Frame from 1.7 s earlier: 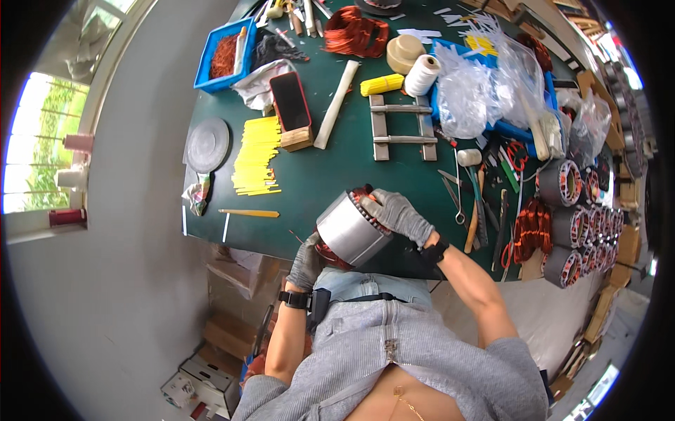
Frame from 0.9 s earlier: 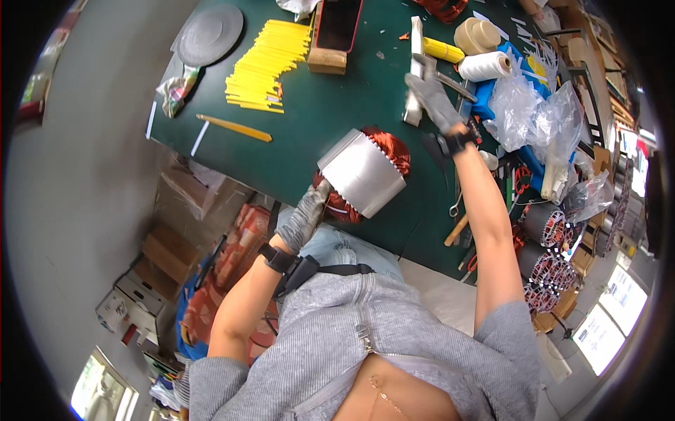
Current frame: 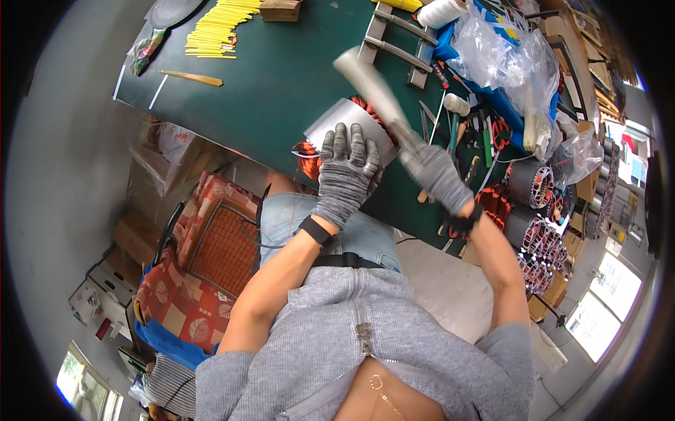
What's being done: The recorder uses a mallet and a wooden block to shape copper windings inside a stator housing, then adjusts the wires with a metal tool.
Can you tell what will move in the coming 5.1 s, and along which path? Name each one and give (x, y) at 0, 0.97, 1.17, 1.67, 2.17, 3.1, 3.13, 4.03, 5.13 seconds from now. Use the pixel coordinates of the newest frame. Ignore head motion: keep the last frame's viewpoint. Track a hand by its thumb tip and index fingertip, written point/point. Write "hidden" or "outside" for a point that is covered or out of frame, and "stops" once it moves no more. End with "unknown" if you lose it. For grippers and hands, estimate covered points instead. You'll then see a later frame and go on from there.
metal stator with copper windings: (348, 138) (339, 128) (337, 127) (330, 116) (315, 102) (294, 78) (294, 77) (290, 64) (296, 117)
long white shaping stick: (378, 97) (372, 68) (359, 73) (396, 26) (345, 8) outside outside outside (328, 42)
left hand: (375, 168)/(371, 144) (348, 143)/(341, 114) (340, 129)/(330, 103) (313, 104)/(303, 90) (329, 118)/(316, 81) (292, 76)/(277, 53) (297, 82)/(279, 55) (296, 67)/(272, 38) (255, 130)/(270, 134)
right hand: (415, 154)/(409, 129) (402, 138)/(393, 103) (396, 142)/(393, 105) (394, 112)/(391, 67) (379, 93)/(376, 48) (358, 56)/(349, 18) (355, 49)/(350, 3) (334, 55)/(338, 13) (341, 81)/(349, 46)

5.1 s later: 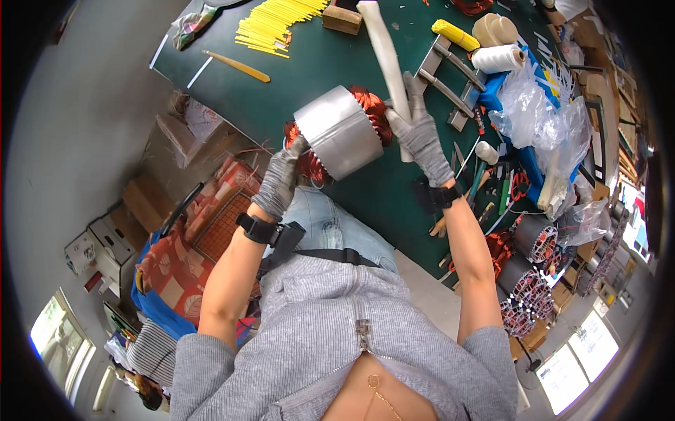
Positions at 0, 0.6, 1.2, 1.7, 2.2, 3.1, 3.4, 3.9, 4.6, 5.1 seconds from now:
metal stator with copper windings: (339, 134) (338, 121) (335, 124) (333, 120) (333, 108) (319, 88) (319, 85) (316, 81) (343, 142) (346, 153)
long white shaping stick: (391, 76) (405, 65) (416, 51) (385, 51) (383, 59) (331, 27) (346, 31) (407, 101) (450, 149) (450, 149)
left hand: (298, 138)/(309, 143) (346, 124)/(329, 94) (349, 135)/(332, 104) (342, 122)/(325, 92) (332, 92)/(318, 74) (327, 100)/(313, 68) (328, 90)/(315, 58) (315, 72)/(303, 48) (353, 181)/(377, 174) (342, 156)/(344, 128)
right hand: (390, 112)/(406, 78) (393, 142)/(397, 108) (413, 135)/(423, 87) (412, 129)/(412, 88) (403, 124)/(410, 88) (367, 99)/(362, 62) (371, 106)/(374, 71) (405, 160)/(422, 131) (350, 104)/(349, 103) (382, 179)/(405, 158)

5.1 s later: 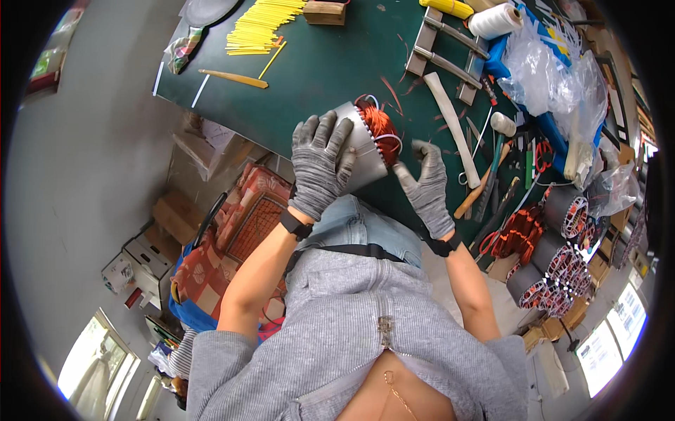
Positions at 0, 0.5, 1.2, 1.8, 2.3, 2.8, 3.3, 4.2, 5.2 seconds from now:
metal stator with copper windings: (351, 145) (348, 134) (345, 121) (341, 112) (355, 123) (351, 118) (342, 112) (332, 94) (329, 131)
long white shaping stick: (456, 126) (456, 126) (456, 126) (474, 113) (384, 79) (448, 63) (368, 39) (339, 14) (320, 59)
left hand: (348, 149)/(345, 121) (338, 114)/(333, 96) (320, 87)/(313, 79) (331, 101)/(325, 71) (358, 128)/(344, 96) (348, 114)/(334, 86) (323, 95)/(315, 79) (280, 61)/(273, 54) (271, 135)/(305, 126)
right hand: (395, 166)/(416, 141) (385, 121)/(382, 101) (405, 106)/(394, 84) (476, 163)/(489, 146) (421, 124)/(417, 90) (410, 127)/(406, 92) (418, 93)/(417, 56) (398, 74)/(395, 42) (398, 91)/(391, 46)

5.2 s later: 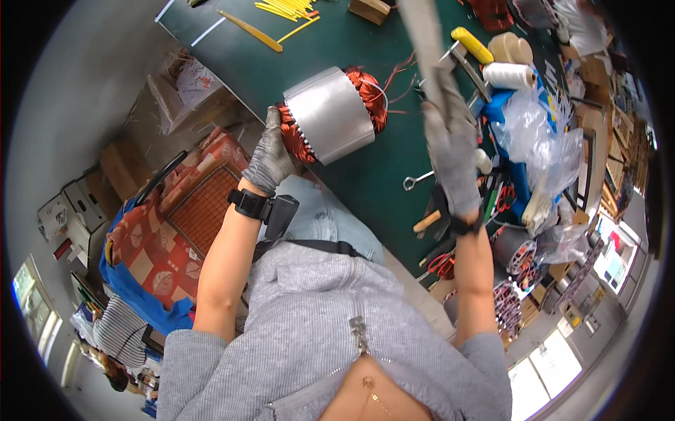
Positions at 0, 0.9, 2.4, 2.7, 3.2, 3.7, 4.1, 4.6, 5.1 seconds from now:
metal stator with copper windings: (329, 115) (325, 94) (305, 96) (298, 87) (302, 105) (302, 97) (296, 91) (284, 84) (293, 94)
long white shaping stick: (428, 47) (384, 35) (358, 57) (378, 34) (372, 43) (403, 29) (336, 44) (361, 20) (431, 140)
left hand: (270, 98)/(304, 103) (269, 79)/(287, 78) (251, 80)/(273, 82) (252, 103)/(267, 94) (258, 114)/(277, 105) (252, 94)/(274, 89) (243, 84)/(265, 82) (231, 70)/(252, 71) (245, 89)/(265, 85)
right hand: (429, 103)/(445, 64) (407, 84)/(413, 52) (369, 116)/(376, 82) (369, 98)/(396, 53) (389, 104)/(395, 66) (381, 101)/(403, 59) (353, 110)/(359, 77) (368, 65)/(385, 19) (431, 185)/(441, 172)

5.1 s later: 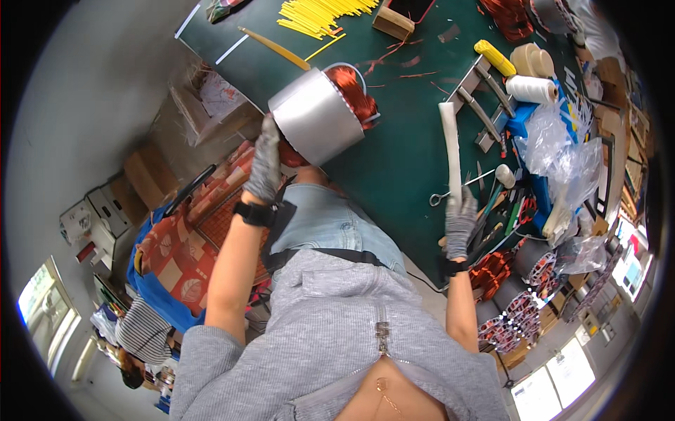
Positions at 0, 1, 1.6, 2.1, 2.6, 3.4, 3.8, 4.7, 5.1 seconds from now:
metal stator with copper windings: (317, 116) (400, 188) (427, 190) (434, 222) (427, 209) (420, 191) (412, 178) (371, 112) (374, 129)
long white shaping stick: (454, 153) (455, 170) stops
round gray turntable disc: hidden outside outside outside outside (351, 120) (358, 121) (345, 115) (345, 115)
left hand: (270, 113)/(290, 107) (392, 171)/(389, 169) (294, 27)/(295, 9) outside outside (327, 114)/(314, 77) (343, 125)/(330, 81) (327, 101)/(333, 91) (353, 117)/(381, 71)
right hand: (454, 198)/(463, 185) (434, 210)/(422, 201) (469, 207)/(459, 196) (469, 230)/(470, 226) (470, 225)/(469, 219) (455, 220)/(449, 206) (423, 201)/(432, 199) (379, 139)/(382, 130) (409, 204)/(423, 193)

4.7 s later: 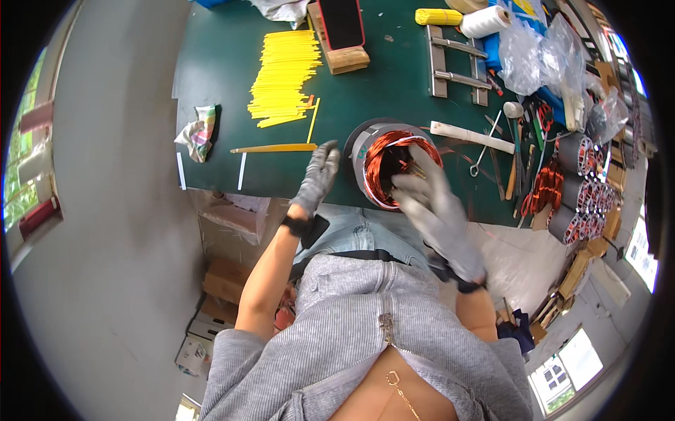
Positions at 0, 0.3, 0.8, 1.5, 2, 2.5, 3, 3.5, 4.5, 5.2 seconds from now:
metal stator with copper windings: (394, 165) (398, 160) (401, 161) (387, 162) (392, 160) (361, 147) (379, 141) (385, 145) (390, 146) (392, 149)
white-headed mallet with green handle: (516, 132) (516, 132) (516, 132) (516, 132) (516, 132) (516, 132) (515, 127) (609, 137) (615, 139) (506, 143)
left hand: (344, 157)/(341, 142) (379, 167)/(374, 117) (383, 169)/(391, 164) (268, 220)/(279, 209) (365, 153)/(359, 134) (266, 240)/(253, 231) (374, 165)/(374, 134) (379, 163)/(398, 141) (422, 197)/(428, 190) (410, 213)/(423, 206)
right hand: (417, 192)/(411, 175) (459, 202)/(463, 181) (431, 179)/(446, 130) (458, 182)/(447, 185) (487, 139)/(469, 144) (448, 157)/(449, 165) (510, 159)/(518, 142) (595, 190)/(588, 170) (573, 198)/(567, 165) (524, 176)/(525, 164)

